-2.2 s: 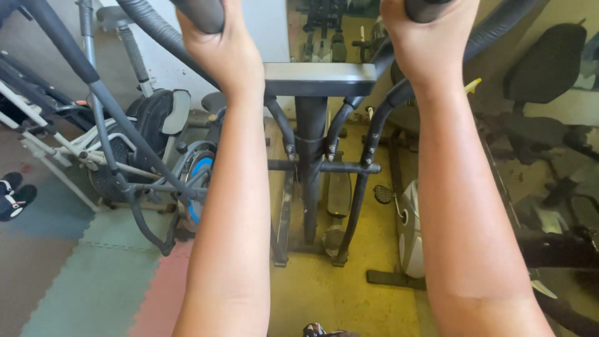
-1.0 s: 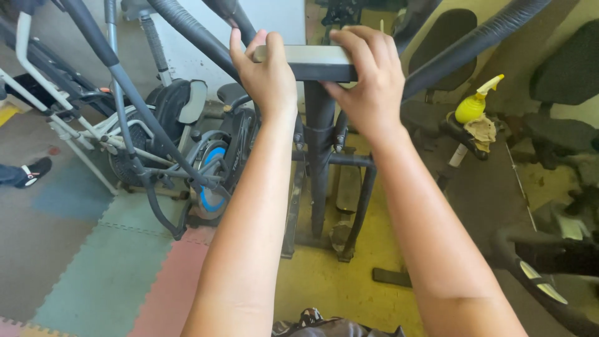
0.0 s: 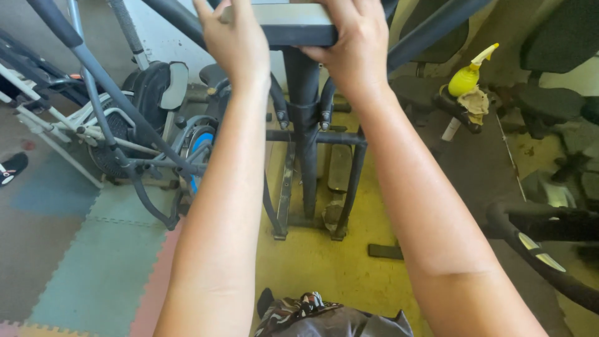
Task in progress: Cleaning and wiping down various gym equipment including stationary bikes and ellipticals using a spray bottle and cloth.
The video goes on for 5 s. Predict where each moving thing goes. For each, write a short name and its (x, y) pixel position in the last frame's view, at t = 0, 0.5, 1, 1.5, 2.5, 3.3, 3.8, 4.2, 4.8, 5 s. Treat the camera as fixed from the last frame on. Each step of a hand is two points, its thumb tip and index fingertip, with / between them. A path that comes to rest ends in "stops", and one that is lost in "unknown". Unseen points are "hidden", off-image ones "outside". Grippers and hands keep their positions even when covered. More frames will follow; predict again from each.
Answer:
left hand: outside (239, 4)/outside (249, 49)/(210, 48) (367, 208)/(359, 213) (420, 178)/(423, 145) (461, 140)/(445, 114) (469, 129)/(457, 103) (463, 119)/(462, 95) (475, 90)/(461, 74) (482, 79)/(462, 64)
right hand: (308, 46)/(317, 3) (312, 49)/(321, 8) (312, 58)/(318, 12) (380, 224)/(394, 194) (422, 176)/(441, 160) (472, 134)/(482, 125) (474, 131)/(483, 123) (469, 120)/(476, 107) (464, 119)/(464, 107) (463, 120)/(459, 108)

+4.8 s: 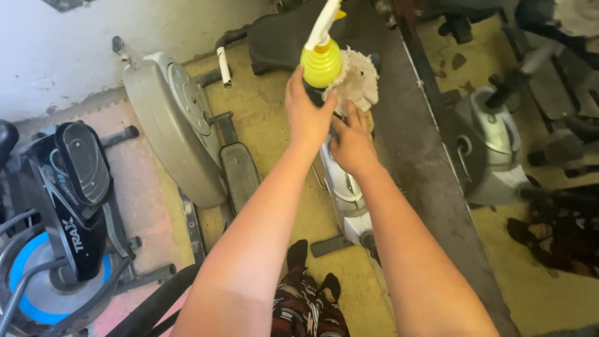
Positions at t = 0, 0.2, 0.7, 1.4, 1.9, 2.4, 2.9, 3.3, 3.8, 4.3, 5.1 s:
yellow spray bottle with white trigger head: (322, 56) (319, 51) (306, 87) (299, 220) (299, 287) outside outside outside outside outside outside
frayed whitish cleaning cloth: (357, 81) (357, 81) (344, 92) (321, 176) (324, 218) (311, 291) outside outside outside outside outside
left hand: (332, 95)/(298, 66) (339, 64)/(296, 37) (310, 94)/(290, 77) (305, 232)/(294, 224) (307, 296)/(296, 284) outside outside outside outside outside outside
right hand: (335, 142)/(329, 116) (335, 142)/(324, 118) (336, 128)/(342, 113) (334, 152)/(341, 144) (309, 234)/(330, 216) (321, 314)/(316, 293) outside outside outside outside outside

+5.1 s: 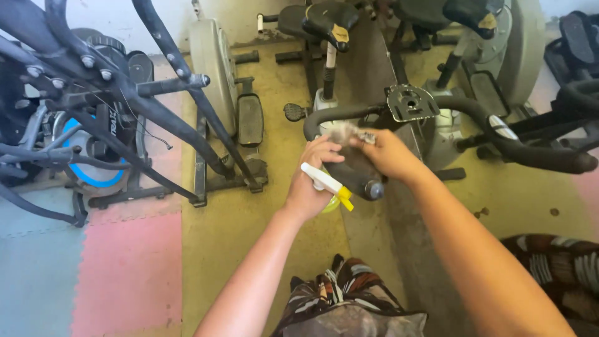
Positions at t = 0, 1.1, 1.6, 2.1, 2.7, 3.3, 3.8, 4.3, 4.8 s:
yellow spray bottle with white trigger head: (326, 190) (353, 185) (343, 181) (337, 178) (341, 171) (341, 173) (336, 179) (351, 174) (348, 174)
frayed whitish cleaning cloth: (348, 135) (326, 114) (352, 111) (347, 110) (334, 110) (344, 113) (395, 98) (386, 88) (405, 106)
left hand: (343, 182)/(339, 159) (363, 174)/(359, 157) (354, 164)/(347, 146) (355, 163)/(345, 145) (355, 159)/(347, 143) (352, 163)/(348, 141) (348, 160)/(340, 142) stops
right hand: (350, 143)/(345, 142) (340, 127)/(335, 118) (341, 126)/(332, 101) (333, 109)/(330, 105) (344, 127)/(342, 121) (348, 118)/(343, 99) (357, 113)/(381, 87) (370, 95)/(381, 89) (408, 127)/(406, 93)

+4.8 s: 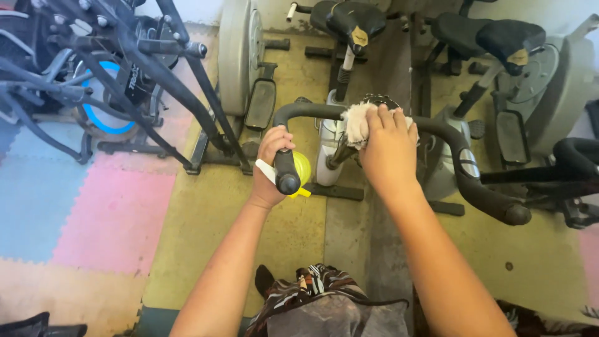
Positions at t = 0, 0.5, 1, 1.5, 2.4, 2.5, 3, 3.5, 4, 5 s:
yellow spray bottle with white trigger head: (293, 175) (294, 175) (288, 181) (304, 208) (384, 155) stops
frayed whitish cleaning cloth: (370, 123) (356, 103) (320, 156) (386, 127) (429, 130) (429, 131) (429, 126) (435, 136) (436, 131) (413, 116)
left hand: (298, 161)/(290, 146) (299, 163)/(291, 147) (301, 162)/(292, 146) (307, 201)/(305, 180) (389, 153)/(400, 117) (388, 153)/(400, 118) (386, 150)/(397, 114) (389, 153)/(403, 116) (385, 149)/(401, 112) (388, 152)/(400, 118)
right hand: (369, 144)/(373, 109) (352, 114)/(350, 89) (326, 164)/(311, 137) (385, 139)/(384, 116) (392, 123)/(388, 113) (391, 122)/(386, 116) (396, 128)/(398, 109) (421, 124)/(419, 120) (419, 138)/(432, 115) (374, 136)/(383, 112)

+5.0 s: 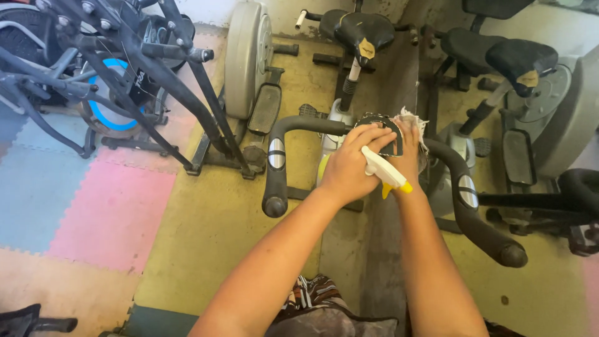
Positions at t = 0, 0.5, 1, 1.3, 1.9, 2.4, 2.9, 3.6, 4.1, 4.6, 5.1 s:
yellow spray bottle with white trigger head: (378, 170) (379, 173) (377, 177) (343, 205) (249, 203) (217, 223) (226, 227) (215, 204) (217, 184) (234, 182) (212, 173)
frayed whitish cleaning cloth: (411, 131) (424, 137) (418, 145) (369, 181) (351, 154) (255, 206) (244, 166) (255, 167) (246, 125) (254, 126) (280, 178)
left hand: (381, 170)/(394, 135) (384, 172)/(396, 139) (377, 173)/(394, 139) (353, 199)/(361, 155) (261, 206)/(260, 181) (226, 200)/(227, 181) (240, 219)/(217, 170) (232, 204)/(223, 151) (230, 183)/(217, 130) (243, 181)/(231, 132) (224, 173)/(237, 144)
right hand: (370, 149)/(380, 125) (383, 138)/(389, 134) (373, 149)/(382, 131) (367, 185)/(364, 174) (371, 158)/(358, 142) (262, 210)/(243, 189) (247, 166)/(238, 159) (264, 172)/(251, 160) (249, 128)/(246, 119) (253, 131)/(253, 131) (299, 168)/(287, 156)

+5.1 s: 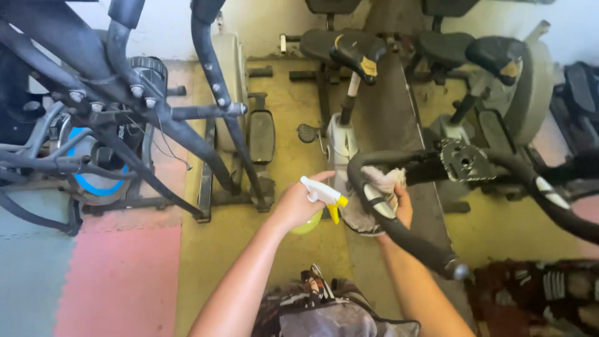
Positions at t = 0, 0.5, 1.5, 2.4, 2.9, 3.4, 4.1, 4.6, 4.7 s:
yellow spray bottle with white trigger head: (314, 204) (213, 171) (181, 102) (200, 48) (203, 51) (202, 70) (203, 63) (205, 57) (204, 57)
frayed whitish cleaning cloth: (373, 195) (238, 187) (242, 64) outside outside outside outside outside outside
left hand: (326, 201)/(334, 170) (223, 167)/(210, 138) (184, 102)/(191, 74) (216, 26)/outside (218, 20)/outside (221, 20)/outside (218, 23)/outside stops
right hand: (394, 182)/(373, 172) (232, 178)/(237, 159) (255, 55)/(241, 37) outside outside outside outside outside outside

